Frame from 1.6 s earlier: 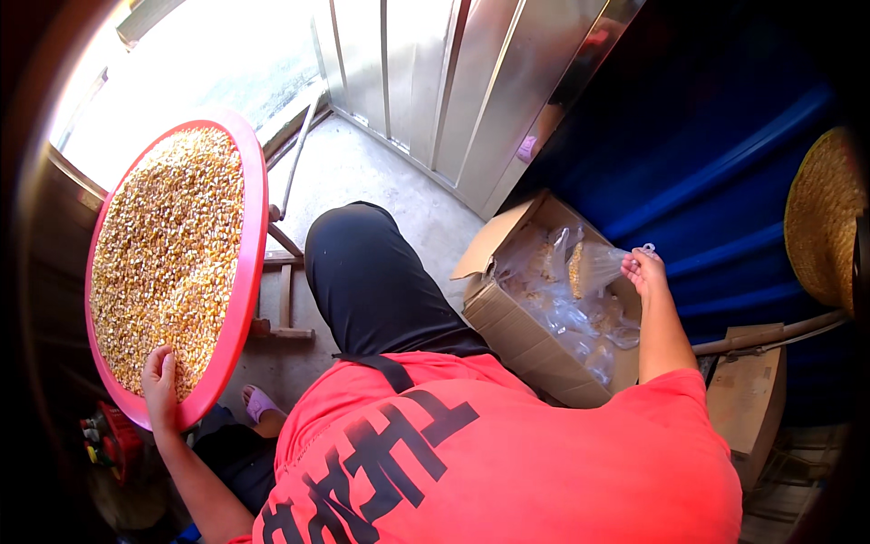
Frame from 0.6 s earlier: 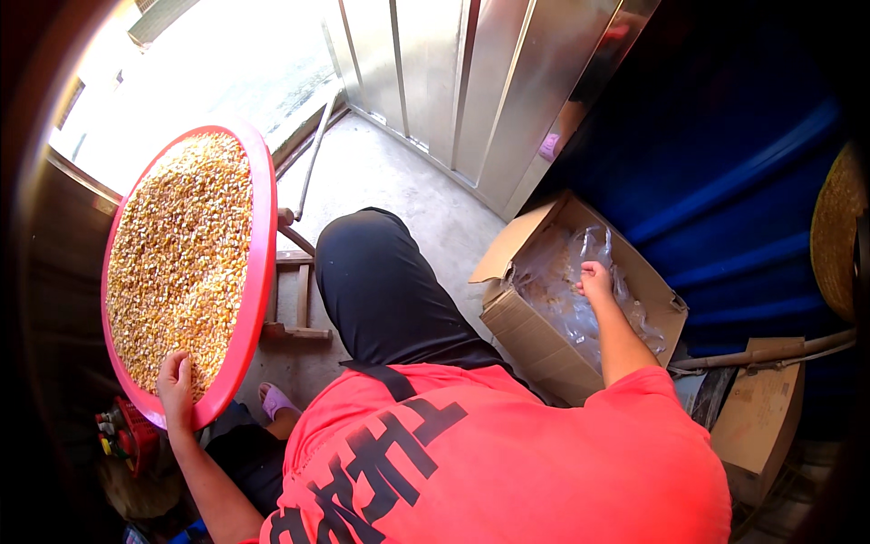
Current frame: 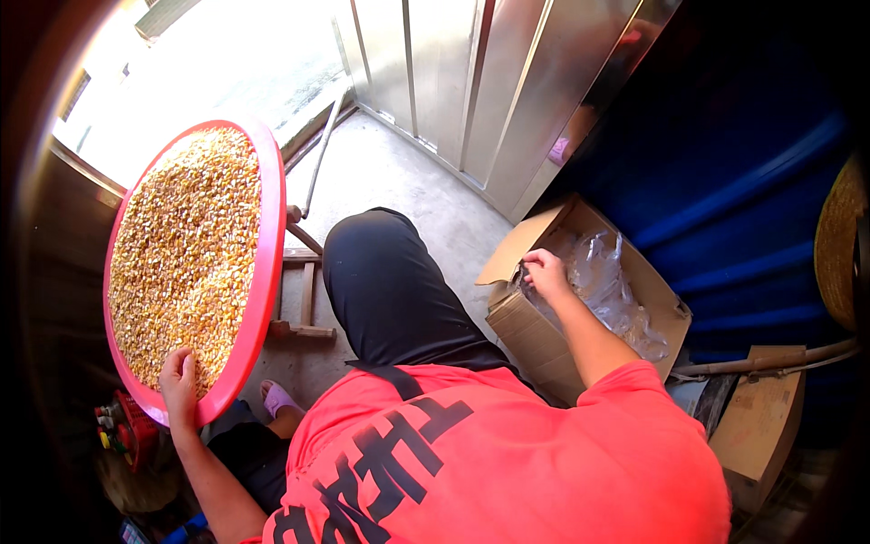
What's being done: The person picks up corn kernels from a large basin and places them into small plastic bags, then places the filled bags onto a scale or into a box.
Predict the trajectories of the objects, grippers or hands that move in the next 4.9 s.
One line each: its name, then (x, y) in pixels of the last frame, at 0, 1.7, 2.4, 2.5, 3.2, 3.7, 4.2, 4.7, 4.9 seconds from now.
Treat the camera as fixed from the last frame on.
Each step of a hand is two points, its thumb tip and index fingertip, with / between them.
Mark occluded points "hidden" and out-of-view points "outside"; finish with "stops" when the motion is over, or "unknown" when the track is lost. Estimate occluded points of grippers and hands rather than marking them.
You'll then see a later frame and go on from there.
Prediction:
thin clear plastic bag: hidden hidden outside outside outside outside outside (94, 448) (107, 376)
left hand: (190, 356)/(191, 352) (535, 527)/(573, 493) outside/(279, 515) (225, 523)/(219, 501) outside outside outside (118, 373)/(116, 348) (142, 319)/(146, 293)
right hand: (530, 262)/(526, 258) (250, 291)/(248, 287) (253, 276)/(252, 274) (253, 275)/(253, 273) (256, 260)/(258, 258) (255, 265)/(256, 263) (254, 280)/(253, 277) (249, 299)/(248, 296) (253, 297)/(249, 294)

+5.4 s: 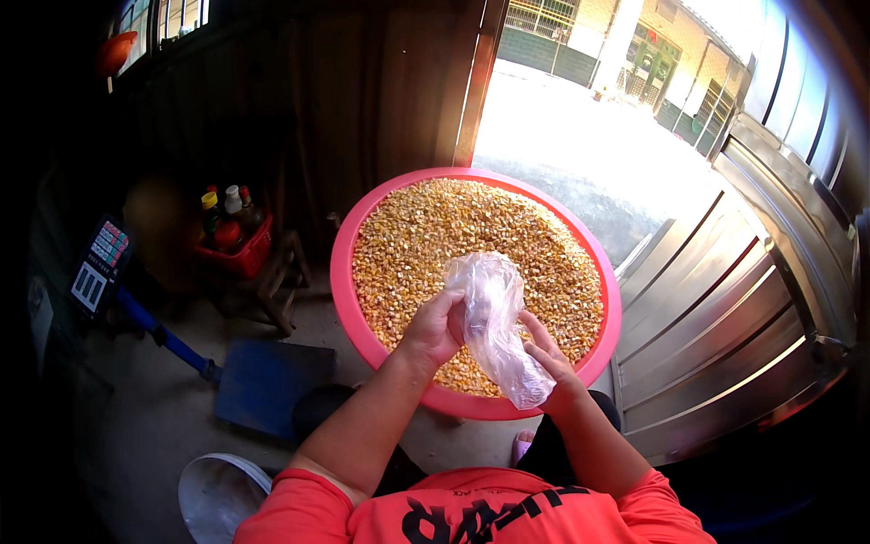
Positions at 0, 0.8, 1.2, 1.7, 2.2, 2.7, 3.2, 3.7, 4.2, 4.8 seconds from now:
thin clear plastic bag: (496, 324) (499, 346) (494, 367) (456, 374) (477, 374) (407, 331) (410, 328) (407, 325) stops
left hand: (463, 291)/(482, 280) (425, 282)/(432, 274) (425, 281)/(433, 272) (458, 287)/(475, 280) (507, 336)/(508, 338) (455, 295)/(459, 284) (456, 300)/(458, 289) (449, 295)/(452, 286) (448, 294)/(451, 284) (448, 290)/(454, 278)
right hand: (530, 343)/(521, 316) (552, 341)/(554, 325) (566, 350)/(567, 333) (560, 351)/(559, 335) (546, 344)/(548, 316) (443, 423)/(426, 371) (439, 436)/(411, 399) (439, 441)/(409, 406) (444, 442)/(411, 418) (453, 436)/(428, 416)

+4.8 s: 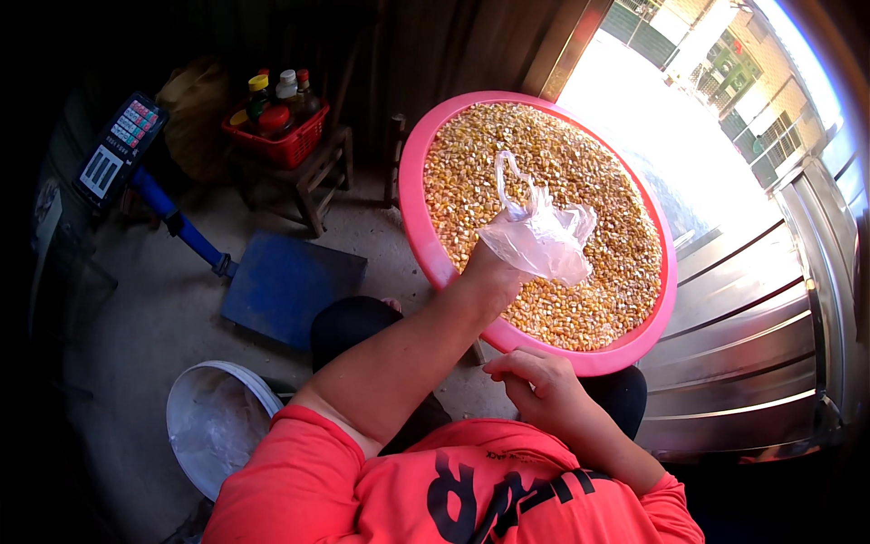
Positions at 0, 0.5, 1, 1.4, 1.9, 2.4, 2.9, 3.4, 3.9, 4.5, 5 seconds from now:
thin clear plastic bag: (542, 238) (549, 245) (578, 267) (587, 269) (587, 299) (585, 302) (599, 293) (580, 299) (570, 302) (569, 301) (526, 287)
left hand: (538, 219)/(542, 208) (540, 210)/(550, 208) (561, 240)/(569, 232) (544, 234)/(553, 221) (579, 268)/(572, 257) (566, 251)/(573, 261) (554, 241)/(573, 247) (540, 228)/(554, 237) (547, 242)/(559, 251) (524, 234)/(535, 240) (497, 219)/(505, 225)
right hand: (509, 382)/(490, 355) (526, 375)/(509, 366) (582, 334)/(585, 318) (644, 327)/(638, 321) (648, 328)/(641, 330) (656, 326)/(649, 323) (671, 328)/(666, 316) (595, 335)/(595, 308) (604, 321)/(601, 283) (630, 256)/(619, 246) (538, 255)/(542, 238)

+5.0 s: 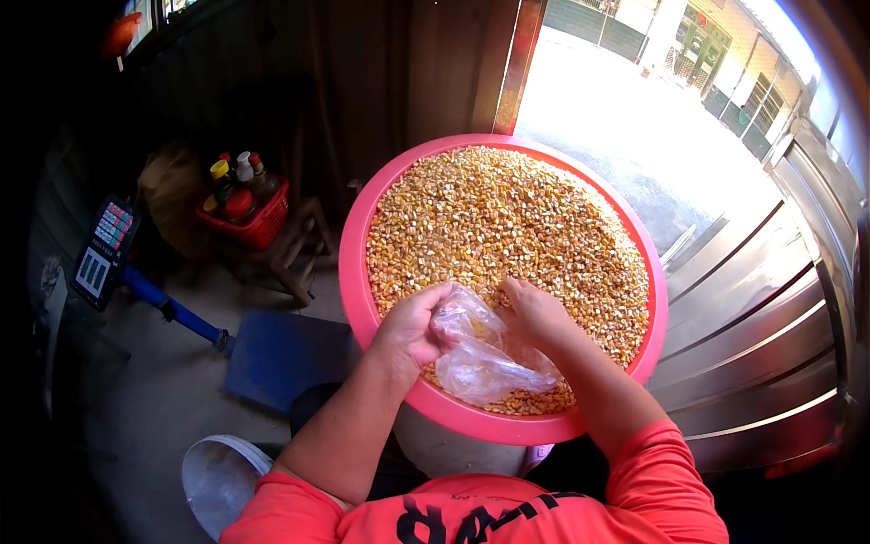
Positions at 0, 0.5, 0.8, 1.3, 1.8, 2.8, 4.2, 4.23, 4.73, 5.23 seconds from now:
thin clear plastic bag: (487, 354) (498, 353) (491, 360) (500, 355) (499, 356) (502, 362) (493, 365) (493, 365) (501, 362) (500, 362)
left hand: (447, 287)/(457, 292) (462, 293)/(463, 281) (465, 296)/(468, 283) (466, 298)/(470, 293) (465, 298)/(468, 293) (490, 311)/(492, 314) (461, 297)/(469, 294) (461, 297)/(468, 295) (468, 296)/(474, 296) (470, 299)/(475, 297)
right hand: (503, 312)/(507, 291) (521, 299)/(515, 297) (497, 342)/(485, 338) (536, 286)/(533, 277) (522, 309)/(516, 302) (524, 294)/(510, 287) (496, 358)/(476, 347) (496, 360)/(475, 350) (524, 308)/(518, 298) (515, 318)/(512, 311)

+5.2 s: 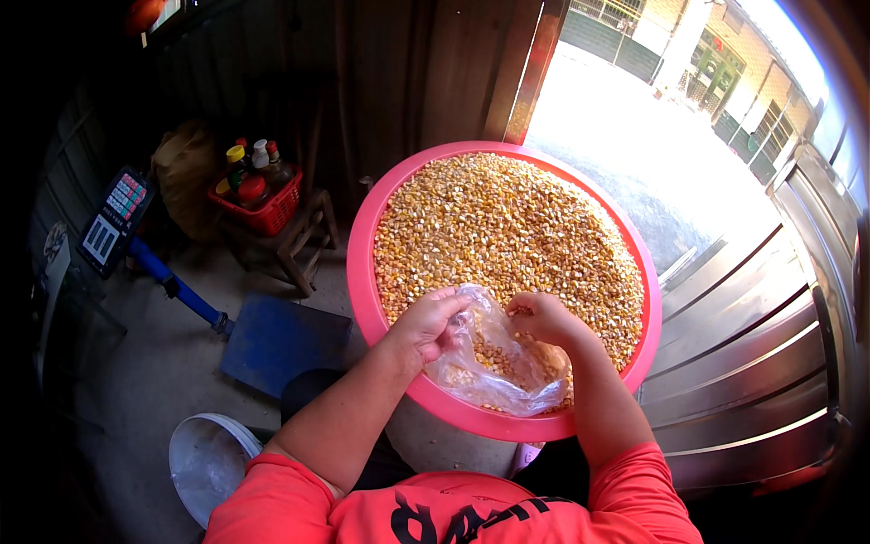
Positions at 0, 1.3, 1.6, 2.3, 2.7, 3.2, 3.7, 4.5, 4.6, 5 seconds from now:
right hand: (512, 320)/(509, 313) (528, 297)/(523, 288) (503, 325)/(504, 316) (493, 352)/(477, 347) (497, 341)/(481, 339) (501, 333)/(503, 323) (513, 314)/(509, 311) (513, 334)/(488, 323) (525, 306)/(506, 298) (506, 335)/(506, 325)

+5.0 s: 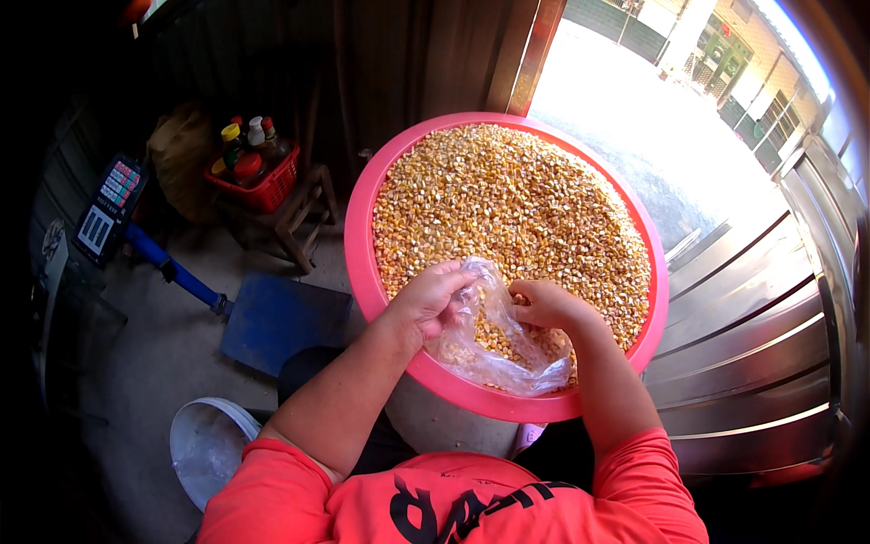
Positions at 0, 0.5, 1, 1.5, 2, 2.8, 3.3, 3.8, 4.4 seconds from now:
right hand: (509, 310)/(509, 300) (533, 282)/(528, 277) (511, 331)/(490, 330) (525, 270)/(517, 265) (489, 315)/(482, 303) (494, 323)/(475, 314) (508, 312)/(487, 303) (507, 319)/(504, 317) (517, 299)/(510, 298)

